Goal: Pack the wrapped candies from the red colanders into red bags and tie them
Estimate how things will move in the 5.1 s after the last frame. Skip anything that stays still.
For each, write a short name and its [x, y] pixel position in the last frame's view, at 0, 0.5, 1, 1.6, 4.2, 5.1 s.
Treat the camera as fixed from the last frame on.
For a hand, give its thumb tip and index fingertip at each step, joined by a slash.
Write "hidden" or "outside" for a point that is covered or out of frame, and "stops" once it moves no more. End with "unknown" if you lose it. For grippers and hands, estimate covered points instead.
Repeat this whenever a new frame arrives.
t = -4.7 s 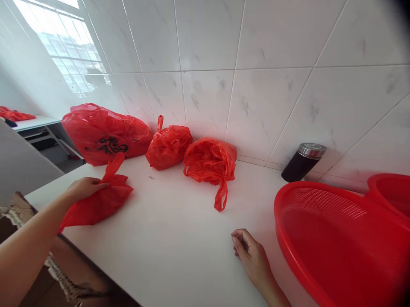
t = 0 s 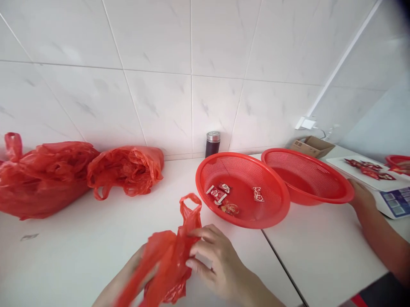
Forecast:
small red plastic bag: [168, 260] [175, 253] [193, 274] [191, 268] [215, 250] [192, 239]
handful of wrapped candies: [221, 198] [221, 198] [221, 198] [221, 198] [221, 172] [198, 226]
right hand: [191, 257]/[189, 255] [209, 254]/[203, 260] [216, 248]/[203, 253] outside [219, 186]/[214, 175] [217, 206]/[204, 193]

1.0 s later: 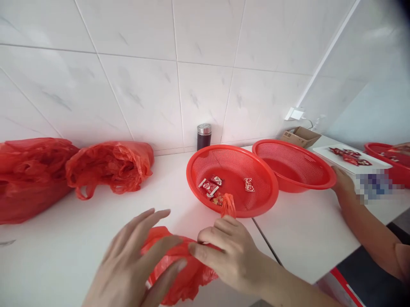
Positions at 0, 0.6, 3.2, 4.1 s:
small red plastic bag: [179, 269] [179, 262] [205, 242] [182, 233]
handful of wrapped candies: [212, 189] [212, 189] [210, 165] [186, 220]
left hand: [174, 263]/[179, 252] [147, 232]/[145, 226] [161, 231]/[161, 214] [152, 234]/[144, 212]
right hand: [203, 241]/[191, 246] outside [207, 179]/[202, 168] [205, 199]/[192, 187]

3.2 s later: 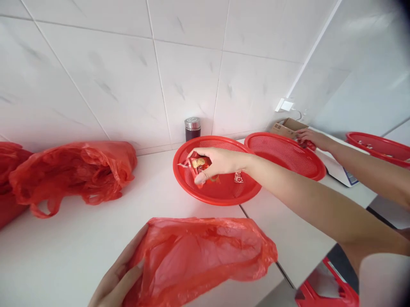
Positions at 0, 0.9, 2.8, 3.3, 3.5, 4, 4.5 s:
small red plastic bag: [199, 256] [170, 251] [166, 249] [134, 261] [113, 278] [113, 277] [161, 295]
handful of wrapped candies: [199, 167] [174, 238] [172, 251] [147, 269] [160, 254] hidden hidden
red and white wrapped candy: [238, 177] [238, 177] [155, 246] hidden hidden hidden hidden
left hand: [144, 254]/[145, 228] [131, 260]/[121, 231] [101, 275]/[108, 271] outside/[5, 274] unknown
right hand: [197, 186]/[191, 172] [196, 210]/[180, 196] unknown

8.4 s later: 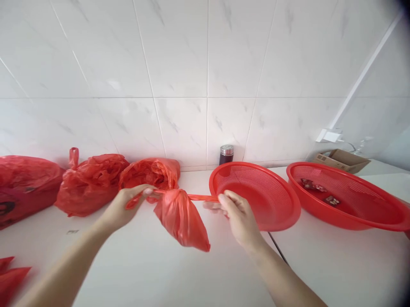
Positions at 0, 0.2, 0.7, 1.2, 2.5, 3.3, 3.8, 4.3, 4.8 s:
small red plastic bag: [183, 219] [192, 217] [190, 241] [195, 251] [196, 254] [190, 243] [195, 243] [88, 306] outside
left hand: [154, 195]/[162, 198] [151, 204]/[155, 214] [184, 213]/[190, 209] [176, 227]/[181, 233] [174, 226]/[177, 228] [149, 227]/[146, 230] [186, 235]/[189, 236] [108, 265]/[99, 272] outside
right hand: [216, 197]/[227, 213] [231, 197]/[232, 210] [199, 235]/[208, 231] [209, 236]/[218, 237] [210, 243]/[219, 248] [213, 231]/[210, 239] [206, 234]/[211, 214] [191, 253]/[190, 255] [188, 261]/[189, 264]

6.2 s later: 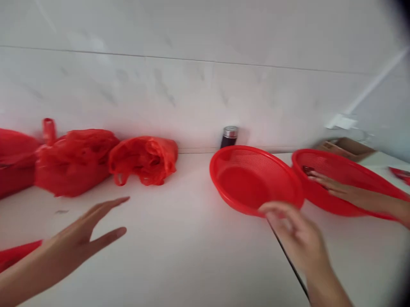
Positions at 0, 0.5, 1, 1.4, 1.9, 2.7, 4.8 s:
red plastic colander: [343, 183] [343, 183] [343, 183] [343, 183] [343, 183] [343, 183] [330, 244]
small red plastic bag: hidden hidden hidden [148, 171] [125, 197] [189, 214] [219, 289]
open red bag of spare bags: [143, 160] [143, 160] [143, 160] [135, 164] [171, 151] [167, 152] [167, 152]
handful of wrapped candies: [310, 171] [310, 171] [310, 171] [310, 171] [310, 171] [310, 171] [309, 250]
left hand: [123, 226]/[119, 199] [176, 175]/[174, 168] [157, 170]/[155, 167] [151, 166]/[150, 171] [98, 180]/[106, 189] [183, 210]/[182, 193] [178, 252]/[188, 237]
right hand: [271, 213]/[267, 208] [297, 234]/[293, 227] [224, 244]/[218, 245] [160, 202]/[166, 174] [183, 169]/[186, 155] [202, 206]/[198, 207] [273, 250]/[266, 224]

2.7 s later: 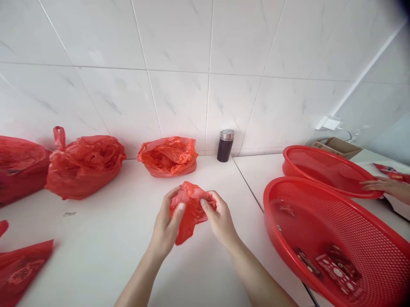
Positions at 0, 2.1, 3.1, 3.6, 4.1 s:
red plastic colander: [336, 243] [314, 228] [261, 180] stops
small red plastic bag: [190, 207] [218, 273] hidden hidden [225, 236]
handful of wrapped candies: [327, 266] [313, 225] [256, 188] [246, 180] [257, 169]
left hand: [185, 203]/[183, 190] [181, 242]/[190, 230] unknown
right hand: [201, 199]/[198, 201] [265, 237]/[259, 215] [249, 207]/[241, 177] [243, 198]/[230, 179] [248, 174]/[243, 172]

